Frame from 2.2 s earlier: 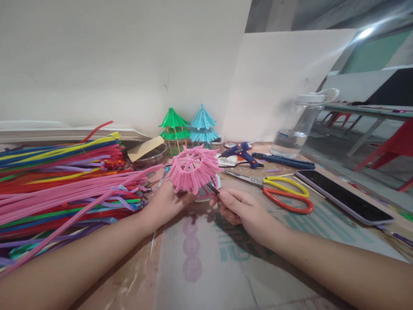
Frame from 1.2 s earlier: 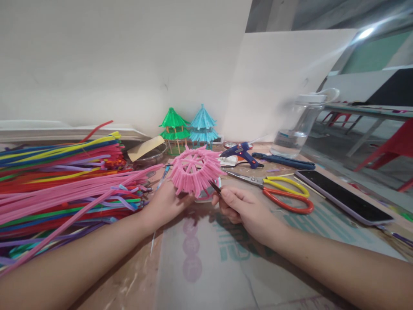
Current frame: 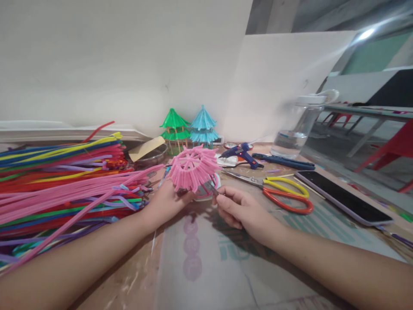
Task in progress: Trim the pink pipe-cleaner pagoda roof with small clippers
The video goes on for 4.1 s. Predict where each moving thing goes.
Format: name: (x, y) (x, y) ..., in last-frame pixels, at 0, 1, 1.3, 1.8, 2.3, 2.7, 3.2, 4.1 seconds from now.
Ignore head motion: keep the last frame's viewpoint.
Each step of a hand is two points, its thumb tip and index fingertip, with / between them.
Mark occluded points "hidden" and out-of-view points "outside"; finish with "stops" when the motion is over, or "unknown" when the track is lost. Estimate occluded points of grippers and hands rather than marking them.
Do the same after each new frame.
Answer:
right hand: (213, 195)/(216, 204) (218, 188)/(225, 211) (216, 189)/(220, 209) stops

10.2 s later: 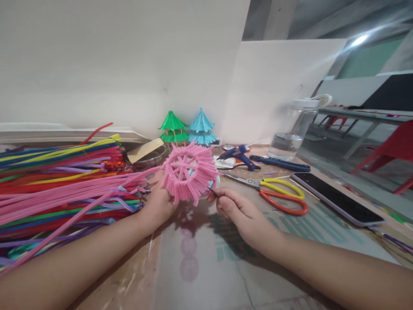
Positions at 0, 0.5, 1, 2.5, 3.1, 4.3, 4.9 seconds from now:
left hand: (180, 189)/(190, 181) (181, 189)/(191, 178) (182, 189)/(190, 178) (186, 189)/(195, 179) (187, 190)/(197, 180) (186, 190)/(197, 179) (188, 190)/(196, 186)
right hand: (213, 195)/(207, 204) (213, 194)/(211, 202) (213, 194)/(211, 206) (214, 193)/(215, 208) (214, 193)/(215, 208) (215, 192)/(214, 206) (214, 192)/(218, 208)

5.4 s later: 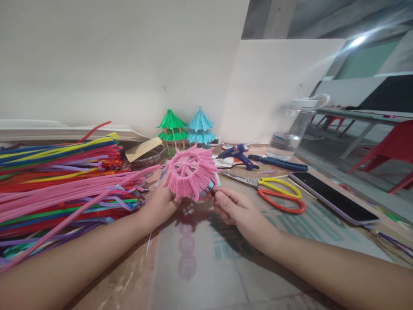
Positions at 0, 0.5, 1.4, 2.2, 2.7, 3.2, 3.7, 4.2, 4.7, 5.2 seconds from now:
pink pipe-cleaner pagoda: (191, 174) (191, 174) (191, 175) (191, 175) (191, 175) (191, 175) (191, 175) (192, 176) (190, 174) (202, 176)
small metal clippers: (212, 192) (210, 194) (210, 195) (211, 195) (210, 196) (210, 196) (209, 196) (210, 196) (208, 223) (192, 241)
left hand: (185, 187)/(194, 180) (184, 188)/(191, 186) (182, 191)/(189, 190) (183, 190)/(190, 188) (183, 191)/(190, 189) (183, 190)/(190, 189) (184, 190)/(190, 189) (183, 190)/(190, 190) (182, 185)/(190, 184) (185, 191)/(186, 193)
right hand: (212, 190)/(215, 207) (210, 193)/(207, 208) (209, 194)/(210, 211) (210, 195)/(209, 211) (210, 195)/(210, 212) (211, 195)/(208, 212) (208, 195)/(208, 211) (209, 195)/(208, 212) (194, 235)/(195, 230) (190, 255)/(184, 243)

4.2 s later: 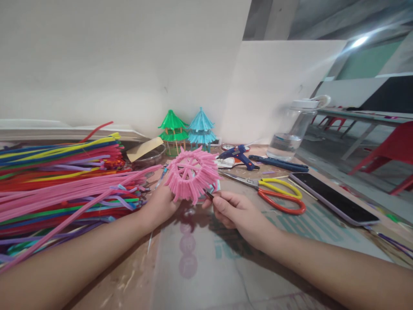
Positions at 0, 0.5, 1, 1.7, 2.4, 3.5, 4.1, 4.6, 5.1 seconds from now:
pink pipe-cleaner pagoda: (192, 176) (190, 174) (202, 176) (204, 181) (193, 173) stops
small metal clippers: (210, 196) (209, 222) (193, 240) (194, 241) (202, 220) (211, 195) stops
left hand: (184, 190)/(191, 190) (182, 185)/(190, 184) (185, 191)/(187, 193) (198, 199)/(187, 202) (192, 190)/(186, 196) (188, 192)/(187, 195) stops
right hand: (210, 195)/(209, 212) (195, 234)/(196, 230) (191, 254)/(184, 242) (192, 253)/(186, 238) (200, 217)/(193, 212) (212, 194)/(207, 208) stops

